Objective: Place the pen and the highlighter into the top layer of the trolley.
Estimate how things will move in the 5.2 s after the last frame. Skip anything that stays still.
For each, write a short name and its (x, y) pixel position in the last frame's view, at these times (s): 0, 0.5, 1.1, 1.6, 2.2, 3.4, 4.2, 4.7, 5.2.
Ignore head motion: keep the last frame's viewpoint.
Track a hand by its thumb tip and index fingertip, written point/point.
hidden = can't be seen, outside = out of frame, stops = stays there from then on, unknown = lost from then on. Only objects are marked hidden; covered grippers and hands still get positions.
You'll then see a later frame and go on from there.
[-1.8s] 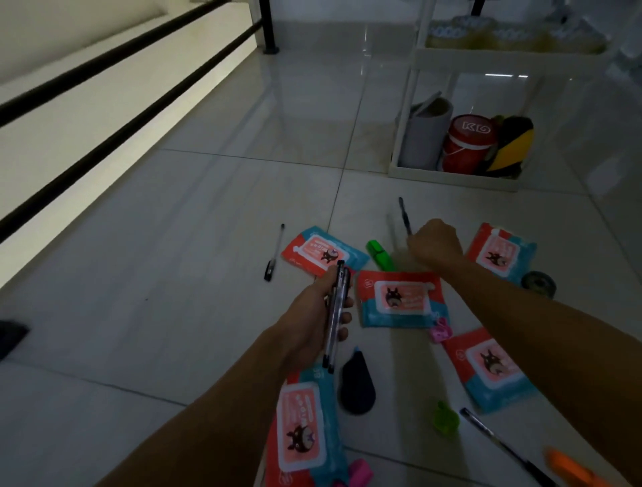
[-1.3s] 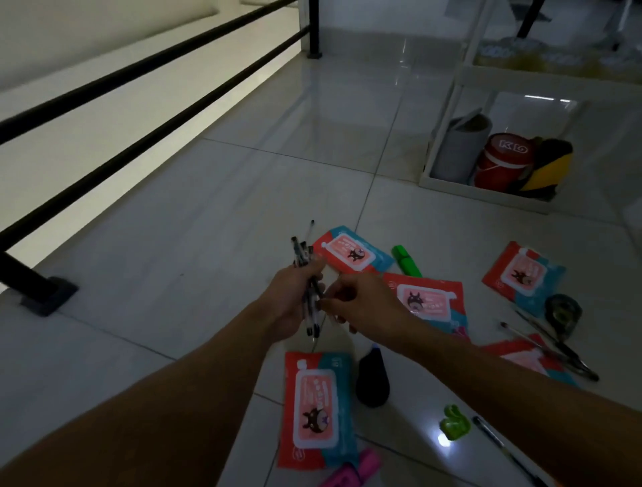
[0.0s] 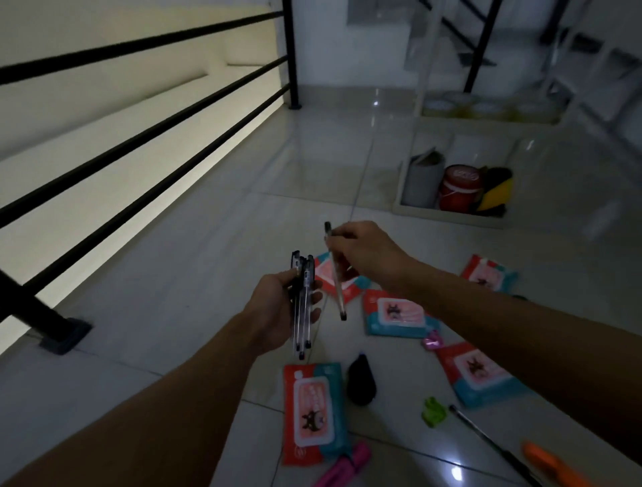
bundle of black pens: (302, 304) (385, 300) (413, 324) (409, 322) (434, 338) (420, 334) (450, 327) (441, 324) (422, 308)
clear pen with black cap: (504, 339) (504, 339) (502, 338) (488, 323) (440, 325) hidden hidden hidden hidden
clear pen with black cap: (514, 331) (514, 331) (514, 331) hidden hidden (503, 317) hidden hidden hidden
clear pen with black cap: (494, 445) (494, 445) (494, 445) (494, 445) (494, 445) (494, 445) (494, 445) (476, 411) (487, 291)
left hand: (296, 270)/(321, 282) (393, 268)/(408, 293) (432, 311)/(437, 315) (428, 283)/(436, 311) (449, 255)/(477, 323) (433, 287)/(449, 324) (480, 295)/(486, 331) (473, 296)/(476, 329) (424, 243)/(451, 306)
right hand: (328, 238)/(325, 244) (460, 256)/(456, 265) (528, 366)/(529, 342) (505, 338)/(504, 335) (460, 298)/(441, 282) (526, 326)/(521, 325) (520, 306)/(516, 307) (504, 428)/(502, 420) (532, 309)/(517, 296)

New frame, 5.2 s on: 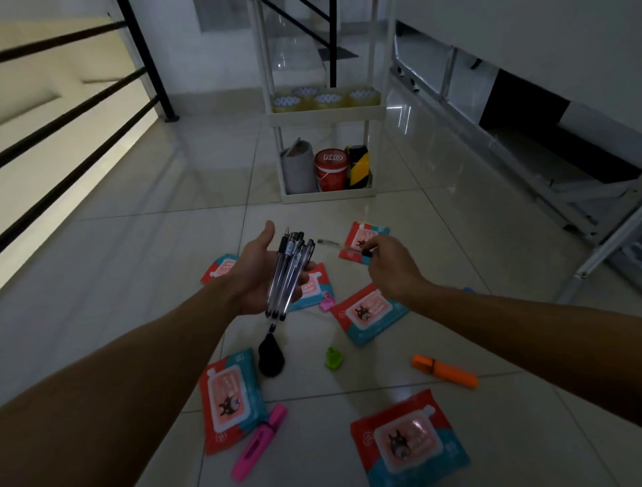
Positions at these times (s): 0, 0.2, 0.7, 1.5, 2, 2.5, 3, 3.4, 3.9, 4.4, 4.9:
bundle of black pens: (288, 276) (281, 288) (301, 286) (306, 231) (310, 207) (310, 196) (298, 201) (302, 204) (314, 199) (313, 151) outside
clear pen with black cap: (349, 249) (331, 222) (305, 276) hidden hidden hidden hidden hidden hidden hidden hidden
left hand: (273, 222)/(313, 268) (268, 232)/(305, 278) (304, 229)/(333, 271) (318, 211)/(301, 212) (334, 202)/(311, 190) (339, 195)/(324, 191) (325, 192)/(302, 191) (314, 178)/(321, 190) (335, 173)/(341, 191) (336, 130)/(335, 147) outside
right hand: (373, 252)/(363, 246) (361, 227)/(347, 220) (308, 247)/(293, 235) (345, 246)/(307, 248) (329, 235)/(310, 228) (335, 223)/(315, 216) (318, 221)/(304, 232) (324, 225)/(309, 239) (319, 243)/(323, 210) (320, 183)/(319, 143) outside

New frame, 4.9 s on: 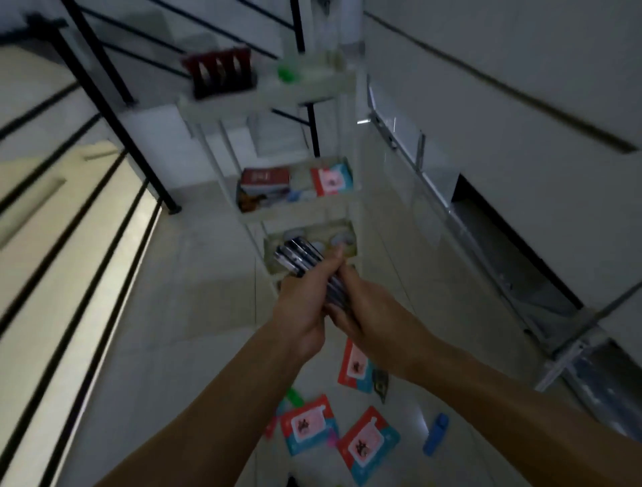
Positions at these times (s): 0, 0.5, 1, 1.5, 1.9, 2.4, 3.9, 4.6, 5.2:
bundle of black pens: (315, 273) (314, 13) (316, 63) (307, 69) (315, 60) (320, 72) (300, 72) (298, 63) (295, 53)
left hand: (349, 247)/(348, 261) (252, 66)/(236, 41) (271, 111)/(253, 93) (273, 110)/(254, 98) (272, 110)/(254, 100) (272, 111)/(254, 101) (273, 116)/(253, 105) (273, 115)/(253, 103) (270, 111)/(253, 91)
right hand: (326, 301)/(321, 259) (321, 42)/(326, 44) (322, 80)/(330, 79) (312, 71)/(322, 58) (319, 63)/(330, 59) (321, 59)/(347, 57) (298, 78)/(304, 79) (277, 77)/(278, 72) (302, 35)/(303, 29)

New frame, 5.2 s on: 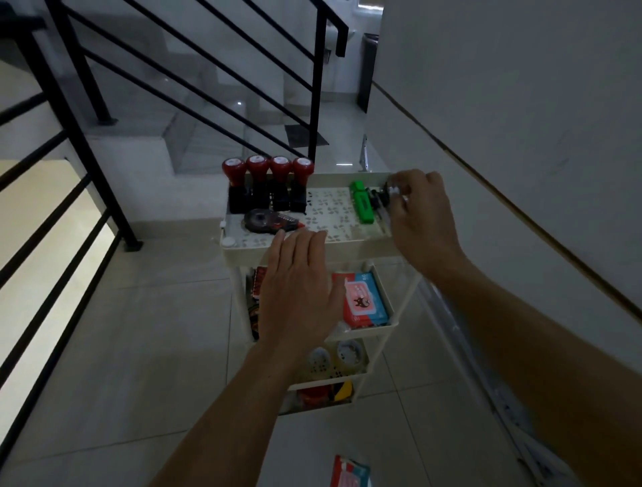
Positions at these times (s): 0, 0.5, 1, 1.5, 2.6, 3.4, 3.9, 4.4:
bundle of black pens: (384, 205) (412, 220) stops
left hand: (342, 269)/(320, 234) (368, 369)/(363, 340) outside outside outside outside outside outside
right hand: (398, 188)/(395, 176) (479, 385)/(471, 362) outside outside outside outside outside outside

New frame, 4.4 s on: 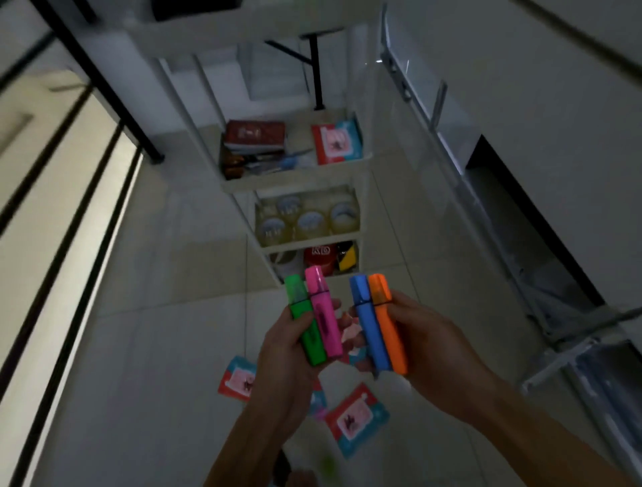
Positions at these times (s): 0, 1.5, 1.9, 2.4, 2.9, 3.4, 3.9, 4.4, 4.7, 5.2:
green highlighter: (305, 319) outside outside hidden hidden hidden hidden hidden hidden hidden
pink highlighter: (324, 311) outside outside outside outside outside outside outside outside outside
orange highlighter: (387, 323) outside outside outside outside outside outside outside outside outside
blue highlighter: (370, 322) outside outside outside outside outside outside outside outside outside
left hand: (312, 311)/(324, 296) outside (262, 12)/outside outside outside outside outside outside outside outside
right hand: (384, 306)/(359, 292) outside outside outside outside outside outside outside outside outside

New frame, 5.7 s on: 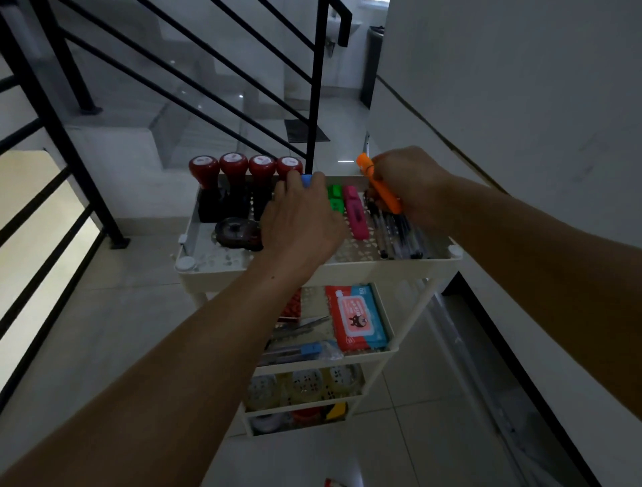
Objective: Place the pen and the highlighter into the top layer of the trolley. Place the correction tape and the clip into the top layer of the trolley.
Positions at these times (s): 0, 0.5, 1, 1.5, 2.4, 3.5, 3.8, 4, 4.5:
orange highlighter: (379, 184) (357, 207) (354, 208) (354, 208) hidden hidden hidden hidden hidden
blue highlighter: (308, 182) (334, 201) (336, 202) (355, 227) hidden hidden hidden hidden hidden
left hand: (332, 208)/(321, 187) (343, 213)/(325, 191) (350, 204)/(340, 182) (425, 391)/(413, 394) outside outside outside outside outside
right hand: (373, 169)/(371, 180) (347, 186)/(367, 184) (383, 179)/(380, 164) (462, 354)/(447, 351) outside outside outside outside outside

